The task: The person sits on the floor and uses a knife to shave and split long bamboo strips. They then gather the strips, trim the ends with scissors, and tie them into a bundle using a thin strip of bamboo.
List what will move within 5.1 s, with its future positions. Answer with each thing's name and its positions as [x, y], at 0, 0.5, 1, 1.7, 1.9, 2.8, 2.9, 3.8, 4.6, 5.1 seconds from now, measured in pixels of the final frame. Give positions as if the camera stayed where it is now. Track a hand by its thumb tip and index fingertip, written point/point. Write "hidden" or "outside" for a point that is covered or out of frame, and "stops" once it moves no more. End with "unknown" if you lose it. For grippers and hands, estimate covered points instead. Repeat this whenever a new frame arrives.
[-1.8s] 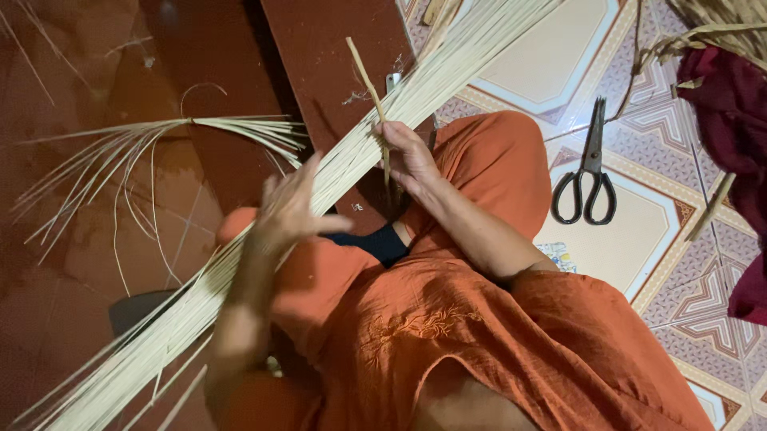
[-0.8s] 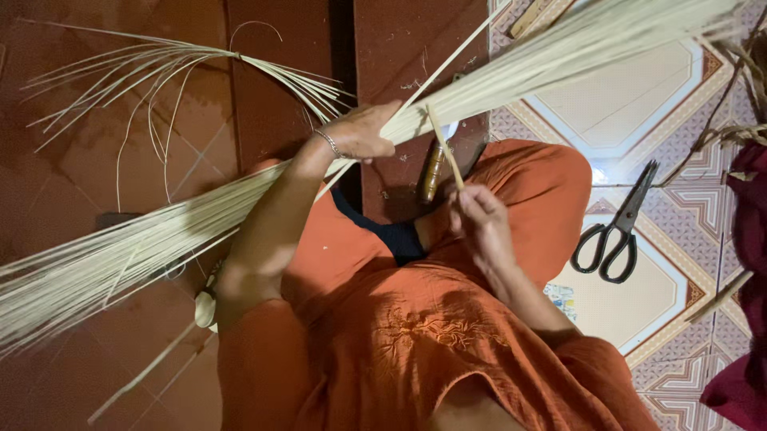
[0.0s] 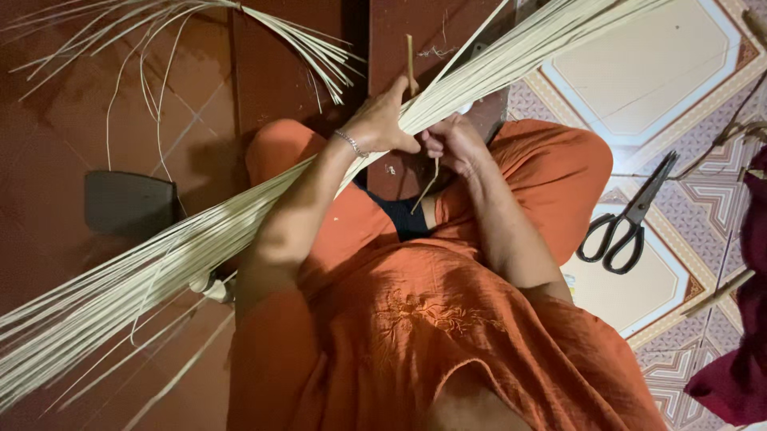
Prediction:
large bundle of long pale bamboo strips: [330, 164] [325, 161] [341, 164] [342, 167] stops
thin tan tying strip: [429, 126] [421, 134] [420, 101] [425, 108] [422, 107] [422, 115] [422, 113] [419, 115] [425, 108] [427, 112]
left hand: [414, 151]/[409, 93] [417, 135]/[402, 77] [418, 110]/[410, 106] [423, 105]/[410, 104] [424, 97]/[422, 99] [415, 108]/[424, 101] [421, 103]/[424, 97] [403, 96]/[390, 102] [424, 99]/[423, 96] [420, 104]/[420, 95]
right hand: [426, 124]/[423, 122] [442, 140]/[421, 129] [412, 91]/[417, 89] [416, 84]/[418, 74] [443, 70]/[430, 65] [430, 124]/[430, 120] [433, 118]/[430, 118] [435, 131]/[450, 124] [432, 106]/[436, 107] [434, 93]/[440, 91]

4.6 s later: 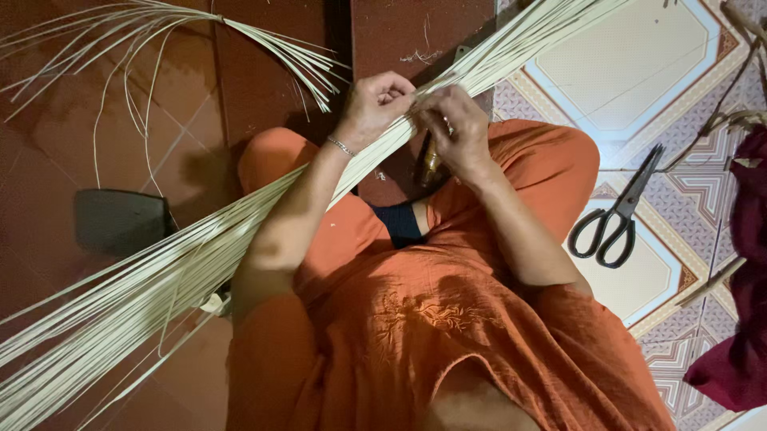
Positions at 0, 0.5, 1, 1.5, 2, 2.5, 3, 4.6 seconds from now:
large bundle of long pale bamboo strips: [342, 170] [338, 171] [338, 168] [339, 167] [345, 166] [364, 159] [474, 159] [467, 96]
thin tan tying strip: [415, 108] [417, 111] [416, 110] [417, 110] [418, 107] [430, 112] [578, 120] [579, 48]
left hand: [414, 99]/[412, 95] [410, 104]/[410, 95] [407, 105]/[403, 105] [402, 104]/[393, 107] [396, 145]/[379, 91] [352, 204]/[341, 129] [379, 222]/[393, 122] [359, 172]/[354, 143]
right hand: [422, 105]/[426, 107] [424, 93]/[430, 90] [423, 108]/[424, 109] [433, 111]/[439, 102] [461, 109]/[470, 106] [445, 86]/[434, 84] [619, 87]/[592, 91] outside

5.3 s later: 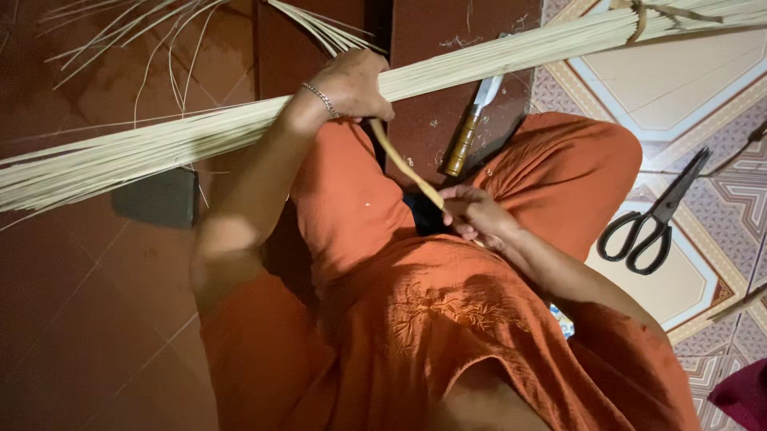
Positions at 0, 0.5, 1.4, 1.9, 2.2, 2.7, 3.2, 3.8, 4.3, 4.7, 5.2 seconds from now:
large bundle of long pale bamboo strips: [503, 55] [511, 79] [511, 83] [518, 80] [519, 82] [517, 81] [519, 77] [525, 73] [520, 82] [537, 81] [534, 91]
thin tan tying strip: [640, 17] [638, 36] [628, 42] [623, 46] [622, 47] [624, 44] [627, 38] [638, 31] [637, 38] [672, 35] [663, 49]
thin tan tying strip: [413, 176] [415, 121] [414, 113] [427, 97] [422, 104] [421, 107] [419, 114] [420, 115] [416, 122] [424, 114] [430, 118]
left hand: [388, 117]/[381, 95] [402, 147]/[400, 116] [409, 132]/[418, 89] [415, 103]/[413, 107] [411, 99]/[409, 80] [416, 95]/[413, 88] [413, 112]/[397, 113] [391, 89]/[368, 87] [395, 94]/[387, 89] [415, 99]/[424, 86] [420, 119]/[425, 105]
right hand: [451, 210]/[441, 201] [431, 140]/[422, 134] [431, 135]/[420, 115] [425, 89]/[432, 83] [431, 84]/[457, 64] [424, 114]/[424, 110] [437, 118]/[433, 123] [451, 139]/[462, 157] [444, 134]/[451, 139] [434, 119]/[441, 109] [440, 108]/[448, 95]

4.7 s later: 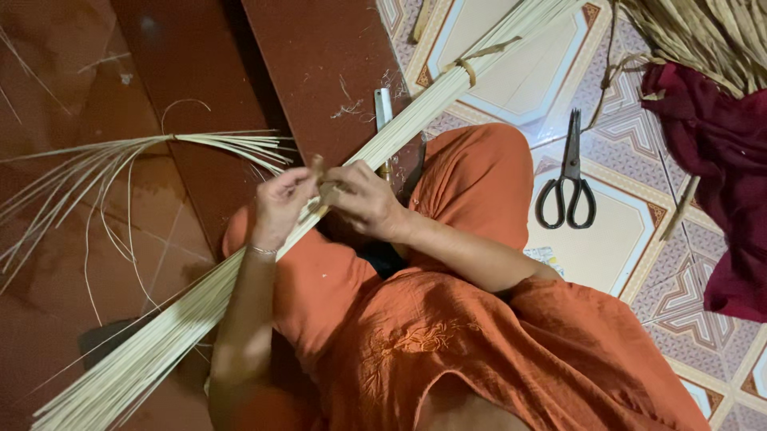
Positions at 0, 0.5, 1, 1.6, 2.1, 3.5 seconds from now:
large bundle of long pale bamboo strips: [395, 135] [398, 143] [385, 149] [378, 144] [389, 137] [300, 241]
thin tan tying strip: [467, 68] [469, 79] [445, 89] [432, 88] [448, 78] [367, 167]
thin tan tying strip: [321, 198] [328, 198] [321, 205] [319, 199] [325, 201] [198, 353]
left hand: [312, 186]/[315, 173] [321, 202]/[318, 191] [312, 201]/[307, 193] [315, 206]/[310, 208] [295, 203]/[289, 215] [322, 287]/[273, 260]
right hand: [326, 202]/[326, 193] [332, 188]/[334, 174] [329, 208]/[326, 201] [329, 201]/[329, 205] [342, 195]/[350, 203] [346, 159]/[333, 184]

